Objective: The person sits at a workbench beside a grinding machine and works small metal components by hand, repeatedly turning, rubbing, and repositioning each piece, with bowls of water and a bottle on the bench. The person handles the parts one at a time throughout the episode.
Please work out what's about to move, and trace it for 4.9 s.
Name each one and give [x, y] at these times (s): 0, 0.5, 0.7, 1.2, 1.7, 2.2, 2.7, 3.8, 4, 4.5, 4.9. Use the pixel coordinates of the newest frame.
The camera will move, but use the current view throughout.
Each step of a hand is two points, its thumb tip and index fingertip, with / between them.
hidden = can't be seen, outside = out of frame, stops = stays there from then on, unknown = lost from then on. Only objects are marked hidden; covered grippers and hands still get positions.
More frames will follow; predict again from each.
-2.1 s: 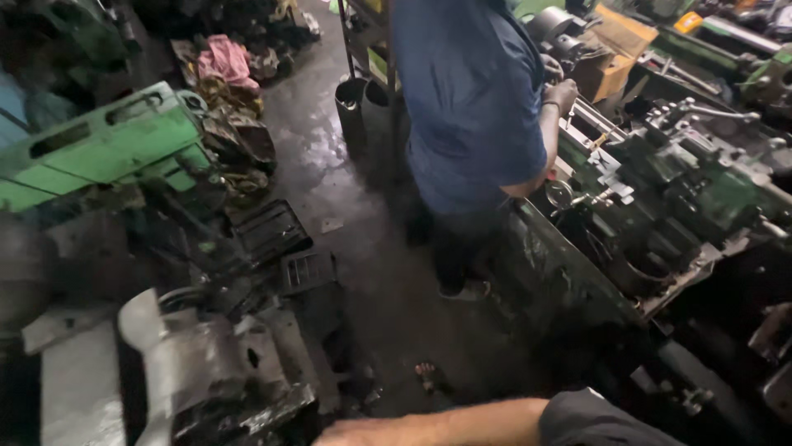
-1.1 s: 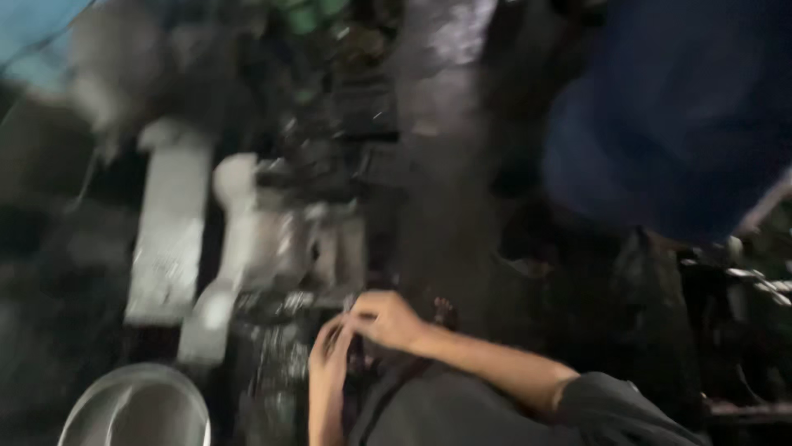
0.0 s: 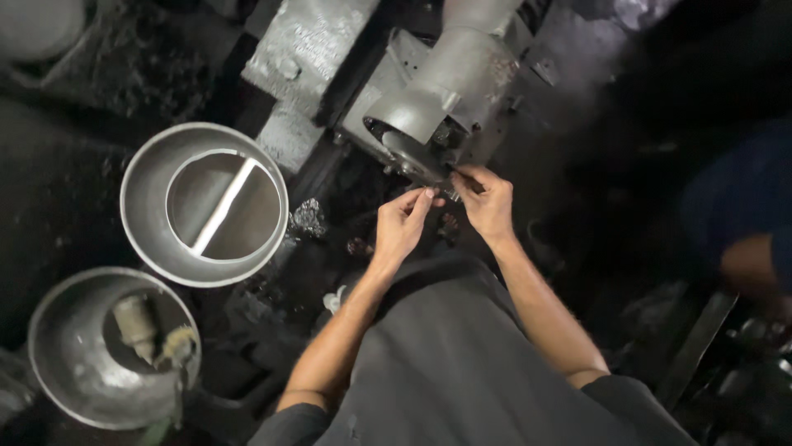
small metal pin with round head: [439, 188] [427, 187] [426, 185] [423, 184] [416, 206] [436, 182] [423, 188] [423, 188] [423, 187] [428, 213] [433, 196]
left hand: [429, 193]/[436, 192] [418, 198]/[423, 191] [415, 199]/[419, 191] [408, 193]/[414, 187] [404, 219]/[403, 210] [422, 188]/[435, 182] [413, 197]/[424, 188] [413, 196]/[425, 189] [410, 198]/[422, 191] [415, 225]/[416, 215] [423, 209]/[433, 205]
right hand: [455, 177]/[456, 168] [442, 179]/[444, 172] [440, 180]/[442, 172] [435, 181]/[438, 176] [434, 209]/[432, 198] [446, 174]/[446, 164] [437, 180]/[437, 175] [437, 182]/[437, 174] [435, 183]/[436, 180] [440, 213]/[439, 205] [448, 189]/[446, 183]

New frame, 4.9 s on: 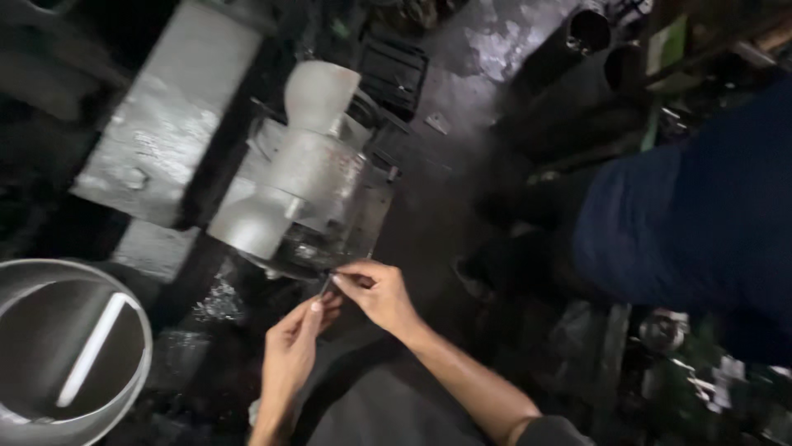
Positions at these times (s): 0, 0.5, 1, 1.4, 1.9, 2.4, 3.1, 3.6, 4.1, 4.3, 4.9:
small metal pin with round head: [325, 286] [324, 274] [316, 280] [308, 298] [324, 274] [317, 280] [322, 268] [321, 284] [325, 267] [317, 274] [327, 285]
left hand: [316, 304]/[329, 293] [311, 285]/[323, 272] [304, 293]/[315, 278] [299, 321]/[301, 308] [306, 286]/[322, 275] [302, 295]/[315, 280] [306, 281]/[324, 268] [309, 304]/[321, 289] [310, 278]/[329, 267] [306, 286]/[320, 272] [318, 307]/[324, 292]
right hand: [339, 278]/[336, 270] [339, 260]/[338, 250] [329, 270]/[329, 266] [326, 297]/[322, 284] [336, 264]/[335, 253] [327, 274]/[327, 267] [332, 258]/[331, 252] [335, 278]/[332, 271] [332, 256]/[333, 247] [329, 264]/[329, 256] [337, 279]/[335, 270]

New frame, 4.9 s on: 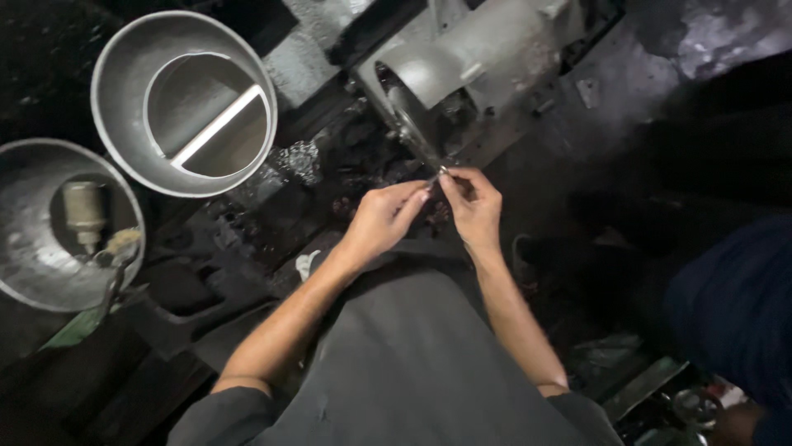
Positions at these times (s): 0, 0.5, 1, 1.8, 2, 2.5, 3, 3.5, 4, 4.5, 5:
small metal pin with round head: [436, 177] [428, 161] [436, 172] [436, 169] [443, 177] [431, 160] [434, 169] [430, 162] [446, 169] [429, 164] [442, 163]
left hand: [421, 190]/[430, 182] [414, 164]/[430, 163] [423, 183]/[431, 180] [424, 180]/[433, 171] [426, 192]/[430, 181] [418, 166]/[435, 161] [426, 176]/[435, 175] [417, 169]/[430, 165] [431, 171]/[450, 172] [414, 172]/[432, 169] [427, 170]/[445, 171]
right hand: [444, 177]/[446, 168] [439, 156]/[443, 152] [445, 174]/[445, 168] [449, 169]/[453, 160] [451, 180]/[454, 170] [443, 155]/[445, 149] [450, 167]/[451, 161] [443, 158]/[442, 155] [460, 161]/[461, 155] [442, 163]/[444, 158] [453, 168]/[457, 160]

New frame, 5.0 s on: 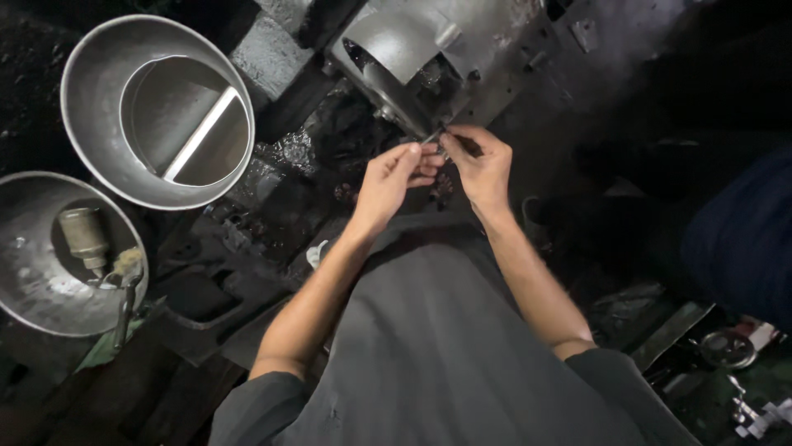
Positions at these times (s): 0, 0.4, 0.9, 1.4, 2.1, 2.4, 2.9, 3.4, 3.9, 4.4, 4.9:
small metal pin with round head: [432, 138] [418, 141] [427, 131] [415, 147] [416, 141] [422, 147] [416, 138] [429, 130] [411, 151] [420, 135] [427, 139]
left hand: [417, 147]/[436, 146] [405, 150]/[421, 142] [412, 139]/[429, 139] [403, 162]/[410, 151] [404, 150]/[419, 143] [411, 162]/[417, 156] [404, 147]/[418, 140] [413, 139]/[433, 137] [397, 166]/[404, 156] [410, 143]/[428, 139] [411, 151]/[425, 151]
right hand: [445, 141]/[448, 131] [431, 137]/[434, 131] [440, 132]/[443, 121] [426, 148]/[426, 138] [431, 134]/[431, 126] [434, 147]/[434, 138] [430, 132]/[429, 127] [445, 130]/[446, 124] [426, 153]/[426, 142] [437, 128]/[438, 122] [439, 144]/[441, 135]

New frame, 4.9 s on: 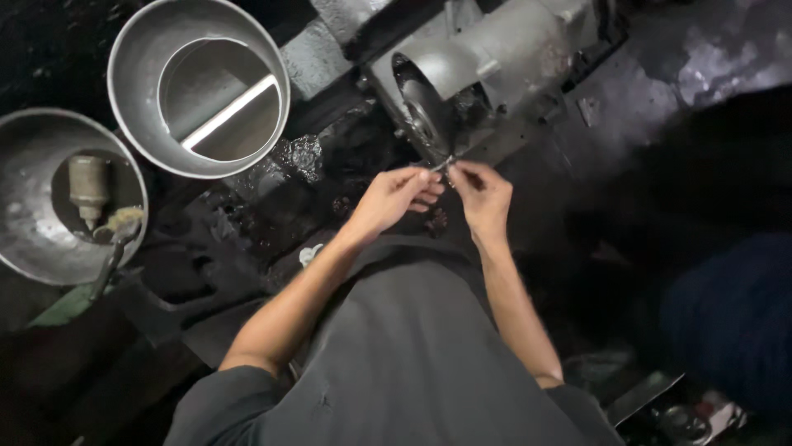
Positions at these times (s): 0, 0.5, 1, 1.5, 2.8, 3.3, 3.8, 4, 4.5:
small metal pin with round head: [443, 165] [408, 166] [425, 175] [427, 162] [444, 163] [447, 169] [436, 181] [428, 176] [429, 164]
left hand: [427, 172]/[439, 175] [395, 181]/[411, 184] [422, 189]/[420, 179] [425, 172]/[421, 164] [441, 175]/[449, 165] [442, 183]/[452, 178] [435, 192]/[436, 183] [427, 185]/[426, 177] [430, 176]/[427, 171]
right hand: [452, 172]/[455, 165] [425, 177]/[423, 175] [427, 179]/[419, 172] [431, 167]/[422, 163] [445, 168]/[446, 164] [444, 173]/[449, 170] [435, 182]/[430, 182] [432, 175]/[420, 170] [430, 170]/[424, 164]

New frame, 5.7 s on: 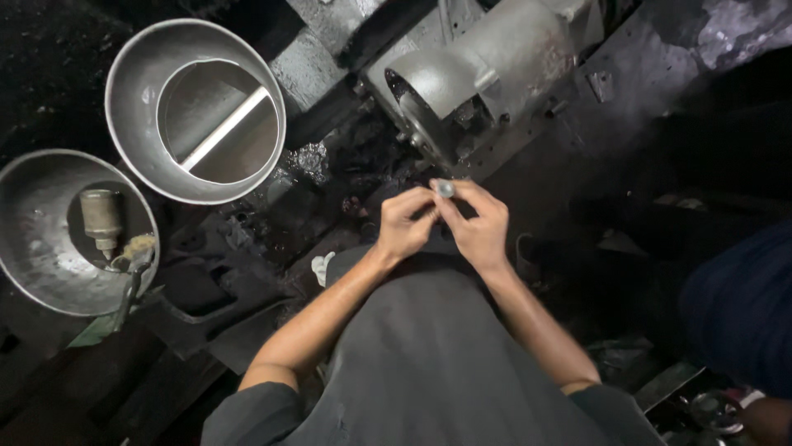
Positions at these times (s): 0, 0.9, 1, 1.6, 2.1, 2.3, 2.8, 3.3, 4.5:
small metal pin with round head: [444, 190] [430, 163] [431, 163] [435, 164] [436, 163] [437, 163] [462, 207] [439, 187] [439, 173]
left hand: [441, 205]/[441, 194] [425, 175]/[430, 165] [425, 174]/[431, 164] [426, 178]/[433, 174] [429, 177]/[439, 171] [429, 179]/[439, 174] [454, 210]/[457, 199] [436, 197]/[432, 189] [442, 182]/[446, 189]
right hand: [439, 195]/[441, 186] [435, 170]/[429, 163] [434, 170]/[430, 161] [434, 173]/[434, 164] [436, 172]/[437, 164] [437, 172]/[438, 167] [450, 207]/[462, 202] [441, 186]/[429, 181] [440, 178]/[436, 171]

